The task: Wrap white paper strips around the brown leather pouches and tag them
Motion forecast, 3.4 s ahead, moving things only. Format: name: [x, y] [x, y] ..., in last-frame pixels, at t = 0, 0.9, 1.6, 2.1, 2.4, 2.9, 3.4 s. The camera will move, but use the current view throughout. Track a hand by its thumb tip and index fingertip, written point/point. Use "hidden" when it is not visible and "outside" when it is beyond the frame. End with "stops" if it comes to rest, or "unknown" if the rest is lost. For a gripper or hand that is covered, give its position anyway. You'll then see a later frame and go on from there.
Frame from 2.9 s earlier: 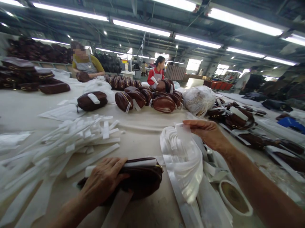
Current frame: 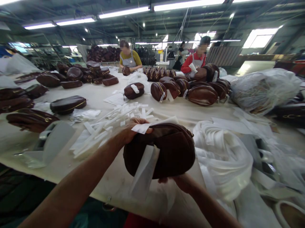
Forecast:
brown leather pouch: [160, 152] [170, 158] [170, 159] [170, 157] [170, 156] stops
thin translucent white strip: [142, 129] [169, 142] [170, 141] [170, 143] [169, 144] stops
wide white foam strip: [144, 171] [163, 161] [170, 164] [169, 163] [169, 164] [169, 168] [171, 169]
left hand: [155, 133]/[152, 129] [170, 140]/[166, 142] [169, 142]/[165, 142] [166, 142]/[167, 145] [166, 146]/[166, 150] [167, 153]/[166, 158] [170, 163]/[170, 164]

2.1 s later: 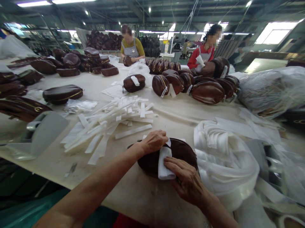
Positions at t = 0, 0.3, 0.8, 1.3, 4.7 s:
wide white foam strip: [166, 164] [165, 165] [165, 169] [167, 171] [166, 167]
left hand: [164, 141]/[164, 145] [163, 146]/[163, 150] [164, 155]/[163, 159] [167, 167]/[167, 168] [160, 173]/[172, 161]

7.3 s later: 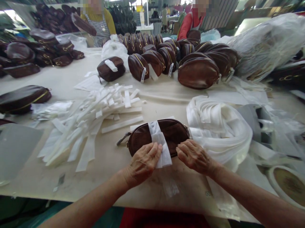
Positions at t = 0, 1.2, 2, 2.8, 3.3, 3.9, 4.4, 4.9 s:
wide white foam strip: [163, 152] [161, 151] [161, 150] [162, 147] [162, 147] [162, 146] [162, 145] [159, 142]
left hand: [155, 156]/[163, 147] [155, 161]/[160, 149] [159, 166]/[164, 152] [165, 157]/[165, 151] [165, 157]/[165, 151] [162, 154]/[165, 150] [161, 155]/[164, 150] [157, 162]/[162, 155]
right hand: [178, 151]/[178, 153] [179, 152]/[169, 148] [179, 152]/[165, 150] [183, 159]/[169, 155] [174, 178]/[167, 181] [182, 186]/[175, 195] [175, 162]/[167, 168] [160, 146]/[158, 153]

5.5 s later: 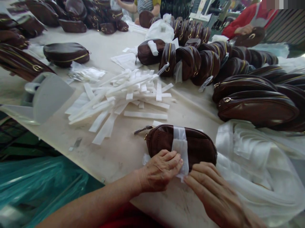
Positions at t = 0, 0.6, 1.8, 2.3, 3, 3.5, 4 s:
wide white foam strip: [182, 156] [177, 149] [178, 149] [182, 153] [187, 155] [186, 155] [181, 155]
left hand: [174, 176]/[182, 165] [172, 174]/[178, 170] [180, 169]/[185, 162] [176, 166]/[188, 163] [182, 168]/[190, 165] [179, 168]/[190, 164] [177, 169]/[185, 162]
right hand: [196, 188]/[181, 184] [180, 148]/[177, 153] [186, 147]/[182, 147] outside outside outside unknown

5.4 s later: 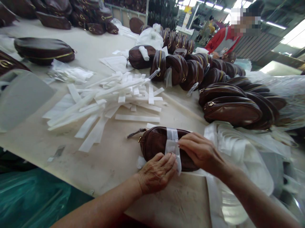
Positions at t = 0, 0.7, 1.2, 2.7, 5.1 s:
thin translucent white strip: [172, 140] [174, 140] [176, 141] [172, 141] [172, 146]
right hand: [182, 143]/[177, 143] [225, 185]/[216, 176] outside [235, 214]/[234, 224] [204, 155]/[201, 148]

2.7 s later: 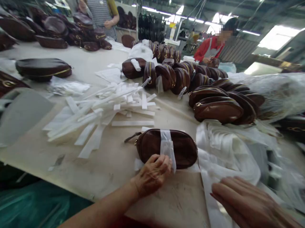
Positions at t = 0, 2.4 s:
right hand: [221, 198]/[223, 208] [195, 151]/[194, 145]

